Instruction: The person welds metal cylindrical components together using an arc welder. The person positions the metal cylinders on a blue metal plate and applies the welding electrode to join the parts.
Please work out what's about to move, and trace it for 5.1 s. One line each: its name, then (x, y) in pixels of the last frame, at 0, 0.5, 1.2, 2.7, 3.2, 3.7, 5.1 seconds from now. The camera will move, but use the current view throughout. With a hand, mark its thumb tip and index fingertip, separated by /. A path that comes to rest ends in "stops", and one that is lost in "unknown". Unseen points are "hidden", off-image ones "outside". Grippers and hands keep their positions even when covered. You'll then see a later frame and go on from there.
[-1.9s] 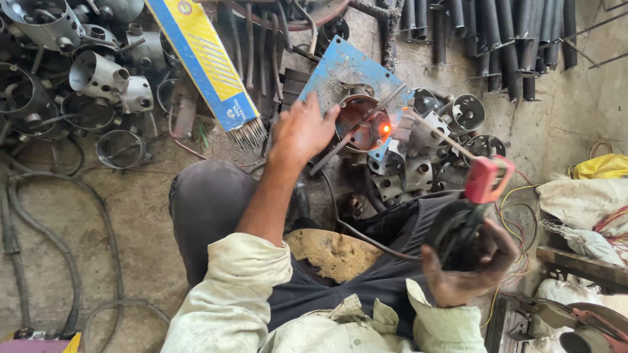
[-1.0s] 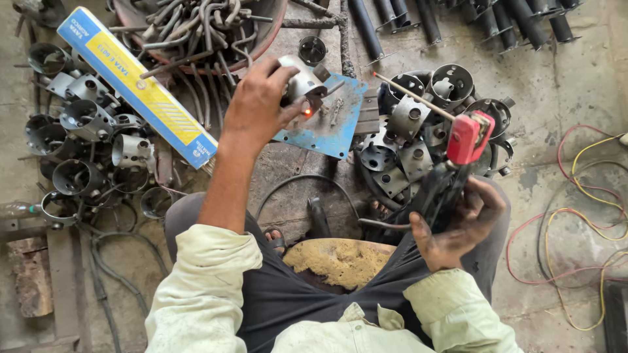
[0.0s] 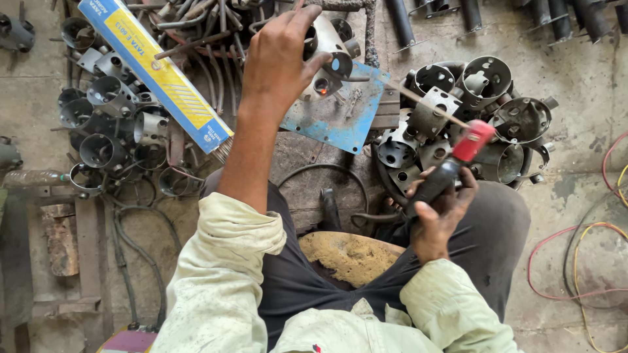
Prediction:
red and black electrode holder: (449, 169) (401, 163) (392, 159) (393, 156) (394, 154) (361, 186) (370, 168)
perforated steel cylinder with welded rod: (326, 49) (334, 46) (333, 44) (331, 46) (333, 43) stops
left hand: (326, 57)/(314, 12) (334, 51)/(323, 6) (333, 45)/outside (332, 47)/(320, 8) (334, 47)/(321, 9) (334, 47)/(324, 6) (342, 52)/(330, 9)
right hand: (414, 200)/(458, 165) (368, 191)/(421, 158) (360, 187)/(408, 152) (362, 185)/(409, 151) (363, 182)/(408, 151) (355, 201)/(382, 180) (351, 189)/(389, 160)

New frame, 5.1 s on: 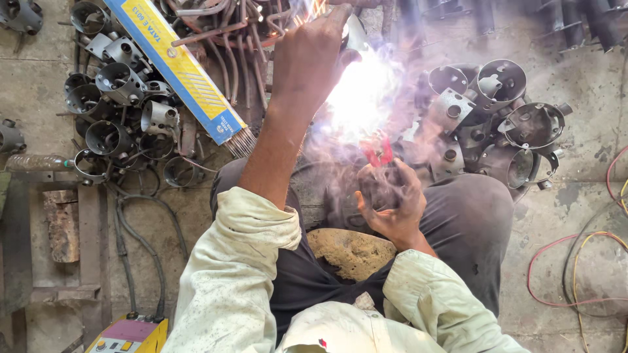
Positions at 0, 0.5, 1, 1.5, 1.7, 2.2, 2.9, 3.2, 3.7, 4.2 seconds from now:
red and black electrode holder: (380, 171) (389, 171) (386, 167) (397, 176) (437, 189) (516, 170) (537, 180) (510, 169) (475, 170) hidden
perforated steel cylinder with welded rod: (351, 41) (351, 46) (353, 49) (349, 46) (349, 48) (350, 50) (321, 65) (189, 110) (131, 245) (173, 263)
left hand: (357, 54)/(347, 10) (358, 56)/(348, 12) (358, 54)/(347, 14) (352, 54)/(343, 15) (342, 52)/(339, 12) (346, 57)/(340, 7) (315, 55)/(298, 17) (152, 125)/(122, 114) (120, 275)/(112, 277) (159, 279)/(157, 288)
right hand: (360, 191)/(399, 163) (363, 194)/(406, 163) (360, 193)/(402, 160) (370, 198)/(417, 169) (401, 207)/(461, 187) (484, 193)/(529, 176) (514, 200)/(546, 179) (508, 186)/(499, 164) (497, 171)/(476, 155) (504, 167)/(479, 150)

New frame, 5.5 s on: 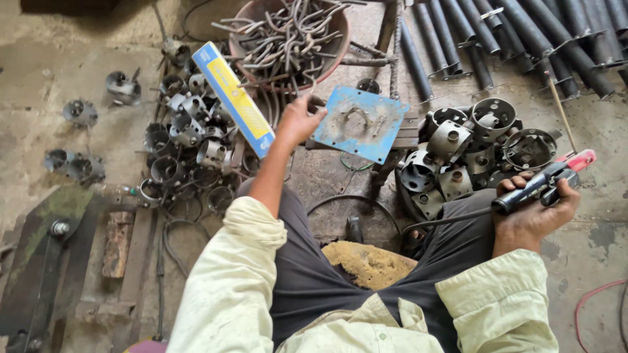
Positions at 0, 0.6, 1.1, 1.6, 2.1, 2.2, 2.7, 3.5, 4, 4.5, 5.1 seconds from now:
red and black electrode holder: (545, 181) (541, 178) (540, 182) (548, 191) (542, 188) (542, 187) (544, 187) (551, 192) (540, 193) (548, 195) (539, 190)
bent metal rod: hidden (309, 85) (319, 133) (367, 112) (368, 119) (366, 119) (367, 115) stops
perforated steel cylinder: (449, 140) (449, 140) (449, 140) (449, 140) (449, 140) (449, 140) (449, 140) (449, 140) (433, 140) (395, 88) (340, 107)
left hand: (325, 112)/(318, 102) (318, 85)/(313, 91) (321, 124)/(318, 121) (345, 100)/(353, 93) (352, 113)/(358, 106) (352, 115)/(358, 107) (345, 119)/(353, 111) (359, 112)/(366, 94) (456, 152)/(436, 115) (423, 126)/(393, 70) (352, 126)/(364, 100)
right hand: (568, 182)/(544, 175) (560, 182)/(534, 173) (557, 186)/(534, 179) (562, 192)/(542, 184) (556, 194)/(539, 182) (554, 193)/(538, 181) (557, 193)/(540, 182) (564, 201)/(542, 188) (552, 202)/(531, 190) (560, 203)/(539, 189) (550, 197)/(531, 184)

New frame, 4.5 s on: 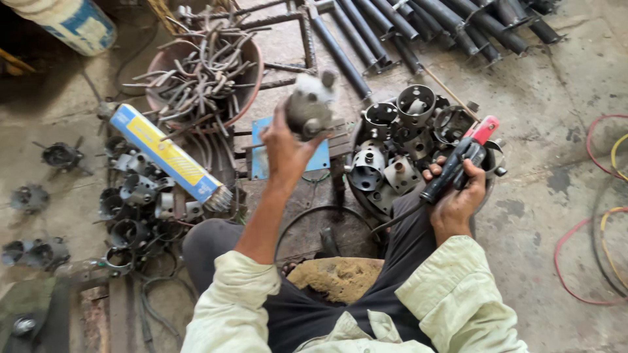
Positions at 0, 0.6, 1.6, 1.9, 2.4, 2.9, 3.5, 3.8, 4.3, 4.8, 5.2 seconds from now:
red and black electrode holder: (461, 159) (451, 158) (455, 158) (453, 157) (449, 157) (413, 166) (358, 171) (341, 182) (327, 183) stops
blue metal plate: (289, 149) (289, 149) (289, 149) (289, 149) (284, 150) (279, 151) (278, 159) stops
bent metal rod: (286, 140) (286, 140) (286, 140) (286, 140) (285, 144) (280, 145) (278, 153) stops
perforated steel cylinder: (310, 106) (272, 135) (278, 140) (281, 141) (277, 143) (269, 142) (266, 149) stops
left hand: (332, 136)/(288, 97) (283, 152)/(283, 127) (282, 154)/(245, 122) (288, 155)/(249, 137) (282, 156)/(247, 134) (273, 158)/(251, 128) (275, 163)/(242, 133) stops
right hand: (472, 163)/(453, 155) (460, 162)/(444, 154) (466, 162)/(450, 154) (465, 163)/(450, 154) (461, 163)/(443, 156) (389, 188)/(421, 163) (335, 194)/(366, 167) (319, 206)/(347, 174) (309, 209)/(332, 174) stops

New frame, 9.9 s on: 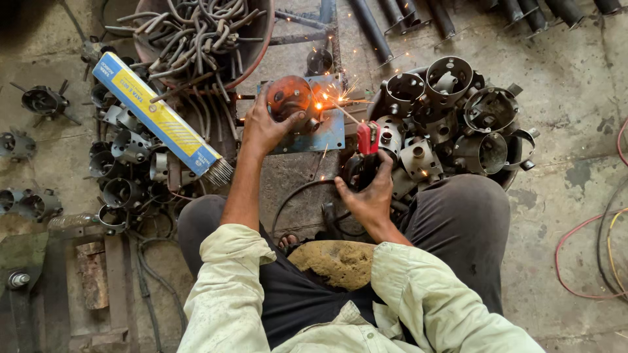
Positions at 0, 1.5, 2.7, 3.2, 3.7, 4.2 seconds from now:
red and black electrode holder: (366, 157) (366, 161) (391, 150) (387, 150) (389, 146) (368, 159)
left hand: (303, 118)/(266, 83) (303, 119)/(268, 84) (296, 108)/(261, 105) (306, 128)/(270, 77) (314, 130)/(271, 86) (310, 128)/(269, 79)
right hand: (337, 177)/(370, 151) (335, 179)/(369, 151) (357, 166)/(399, 142) (351, 168)/(394, 145) (356, 159)/(393, 138) (345, 183)/(379, 147)

